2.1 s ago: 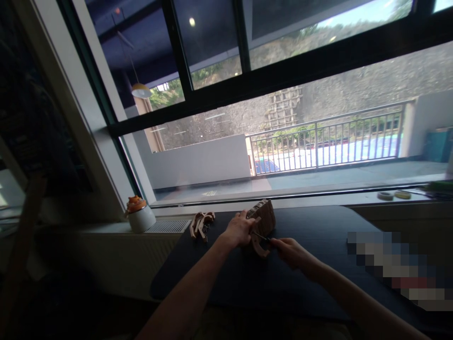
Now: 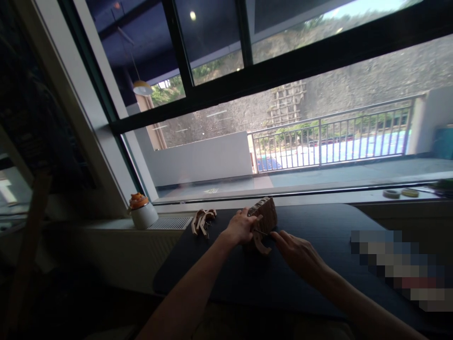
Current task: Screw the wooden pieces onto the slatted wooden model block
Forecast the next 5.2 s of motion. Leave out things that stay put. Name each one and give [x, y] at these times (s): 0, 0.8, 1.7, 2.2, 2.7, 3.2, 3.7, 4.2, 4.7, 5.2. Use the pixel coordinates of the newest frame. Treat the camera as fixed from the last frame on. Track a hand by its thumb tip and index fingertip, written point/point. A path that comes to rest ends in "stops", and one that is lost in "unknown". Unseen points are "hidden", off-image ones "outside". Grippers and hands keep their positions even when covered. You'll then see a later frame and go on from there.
slatted wooden block: [264, 218] [264, 219] [250, 213] [249, 215] [249, 216] [254, 215] [256, 216] [258, 218] [263, 220] [263, 221]
curved wooden piece: [258, 240] [258, 241] [242, 233] [241, 234] [242, 234] [246, 234] [248, 234] [251, 237] [256, 241] [257, 241]
black-handled screwdriver: [273, 235] [274, 236] [262, 240] [257, 245] [263, 241] [260, 237] [261, 237] [260, 238] [273, 237] [271, 240]
left hand: [254, 234]/[257, 222] [254, 234]/[257, 223] [233, 234]/[242, 221] [234, 233]/[242, 222] [235, 234]/[243, 222] [240, 233]/[247, 224] [242, 233]/[249, 225] [246, 234]/[252, 224] [253, 236]/[257, 226] [254, 235]/[257, 226]
right hand: [283, 245]/[271, 238] [284, 245]/[273, 237] [258, 246]/[258, 238] [252, 249]/[251, 245] [261, 245]/[260, 236] [262, 241]/[258, 237] [262, 241]/[260, 238] [271, 244]/[261, 244] [270, 238]/[269, 237] [274, 241]/[270, 244]

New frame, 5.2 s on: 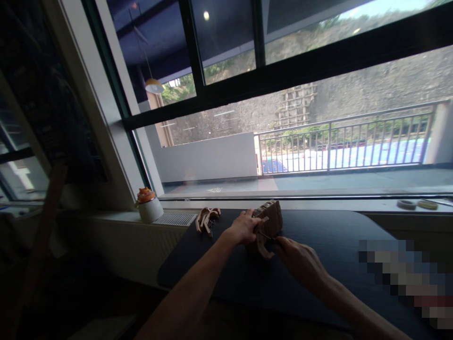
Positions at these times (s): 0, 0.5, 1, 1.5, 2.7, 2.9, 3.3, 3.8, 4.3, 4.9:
right hand: [279, 244]/[275, 246] [280, 249]/[273, 244] [275, 240]/[275, 244] [276, 242]/[275, 249] [277, 251]/[272, 236] [286, 251]/[272, 241] [276, 237]/[276, 250] [288, 250]/[277, 241] [281, 243]/[279, 241] [276, 240]/[276, 252]

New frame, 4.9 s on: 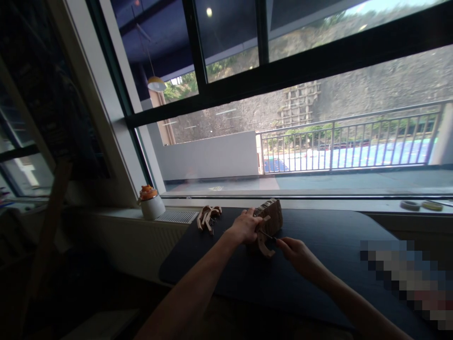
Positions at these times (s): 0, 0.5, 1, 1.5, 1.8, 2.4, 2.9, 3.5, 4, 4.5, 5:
slatted wooden block: [268, 222] [268, 221] [268, 221] [269, 221] [269, 222] [269, 222] [256, 242] [248, 251] stops
curved wooden piece: [261, 242] [261, 241] [261, 241] [261, 242] [262, 241] [261, 241] [255, 247] [250, 251] stops
black-handled screwdriver: [277, 240] [275, 240] [276, 238] [273, 238] [273, 238] [273, 238] [253, 235] [244, 237] [239, 238] [238, 233] [242, 236]
left hand: [259, 236]/[262, 224] [259, 236]/[262, 225] [259, 236]/[262, 224] [258, 236]/[262, 224] [259, 236]/[263, 224] [258, 235]/[262, 224] [248, 253]/[249, 239] [248, 246]/[245, 248] [244, 257]/[243, 250] unknown
right hand: [278, 239]/[277, 250] [291, 251]/[276, 243] [277, 234]/[276, 247] [282, 244]/[273, 245] [272, 234]/[273, 247] [280, 244]/[270, 238] [250, 224]/[256, 227] [238, 226]/[243, 228] [234, 227]/[238, 230] [237, 226]/[239, 228] [239, 226]/[241, 228]

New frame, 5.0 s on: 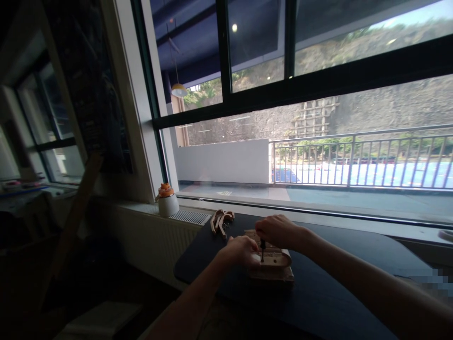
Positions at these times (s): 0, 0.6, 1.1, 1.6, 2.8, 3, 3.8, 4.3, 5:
left hand: [260, 268]/[259, 254] [256, 261]/[247, 238] [260, 271]/[251, 245] [260, 265]/[259, 256] stops

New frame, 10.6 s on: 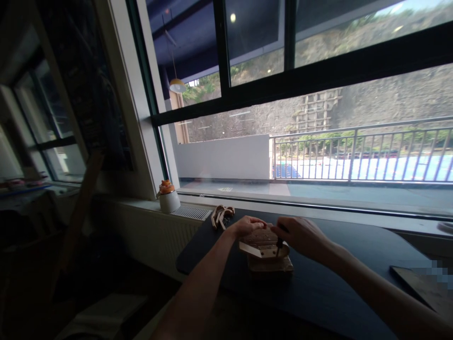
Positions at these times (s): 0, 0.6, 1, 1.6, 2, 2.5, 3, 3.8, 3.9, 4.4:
slatted wooden block: [268, 253] [269, 248] [281, 261] [289, 300] [291, 301] [290, 300] [291, 302] [290, 305] stops
curved wooden piece: [267, 252] [262, 227] [263, 235] [279, 262] [278, 262] [277, 262] [278, 263] [281, 264] stops
black-handled screwdriver: [280, 243] [298, 223] [292, 224] [315, 272] [309, 256] [290, 247] [285, 250] stops
left hand: [261, 229]/[265, 228] [263, 247]/[256, 237] [272, 272]/[266, 254] [266, 260]/[257, 238] [269, 266]/[262, 243] [272, 269]/[264, 246] [273, 270]/[264, 241] [283, 265]/[277, 268] stops
right hand: [273, 226]/[281, 235] [297, 213]/[301, 220] [292, 215]/[296, 221] [304, 250]/[300, 252] [302, 236]/[304, 244] [286, 232]/[292, 241] [282, 240]/[287, 248] [283, 237]/[286, 243] [281, 237]/[287, 244] [282, 238]/[285, 240]

